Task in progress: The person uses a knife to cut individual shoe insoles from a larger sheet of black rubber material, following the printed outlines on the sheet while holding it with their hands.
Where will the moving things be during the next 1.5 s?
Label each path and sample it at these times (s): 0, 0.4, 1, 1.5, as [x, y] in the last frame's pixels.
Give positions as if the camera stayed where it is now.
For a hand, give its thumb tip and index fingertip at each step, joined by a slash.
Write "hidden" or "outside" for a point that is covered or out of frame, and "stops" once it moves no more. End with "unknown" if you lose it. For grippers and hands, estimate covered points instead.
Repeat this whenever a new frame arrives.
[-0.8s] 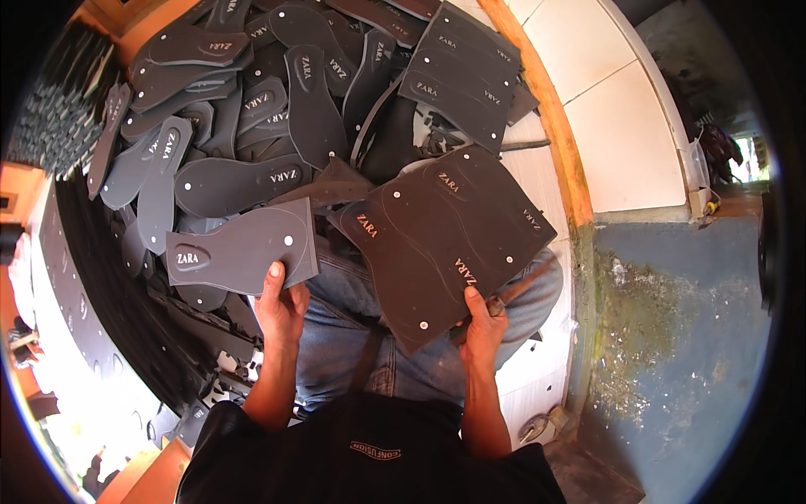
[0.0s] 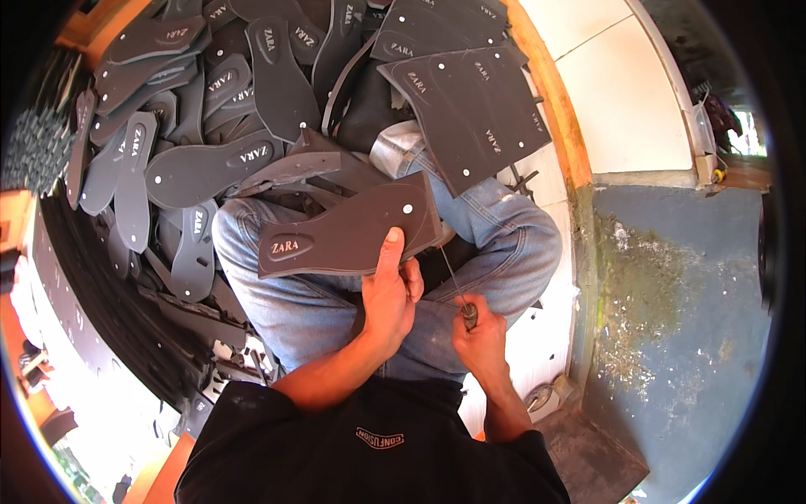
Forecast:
single black rubber ZARA insole piece: [350, 232] [345, 230] [346, 262] [322, 314]
thin-bladed knife: [460, 292] [453, 287] [438, 289] [424, 291]
left hand: [390, 231]/[406, 258] [387, 232]/[401, 246] [389, 279]/[395, 281] [245, 250]/[258, 246]
right hand: [462, 315]/[463, 303] [450, 305]/[452, 298] [427, 240]/[430, 236] [397, 327]/[408, 328]

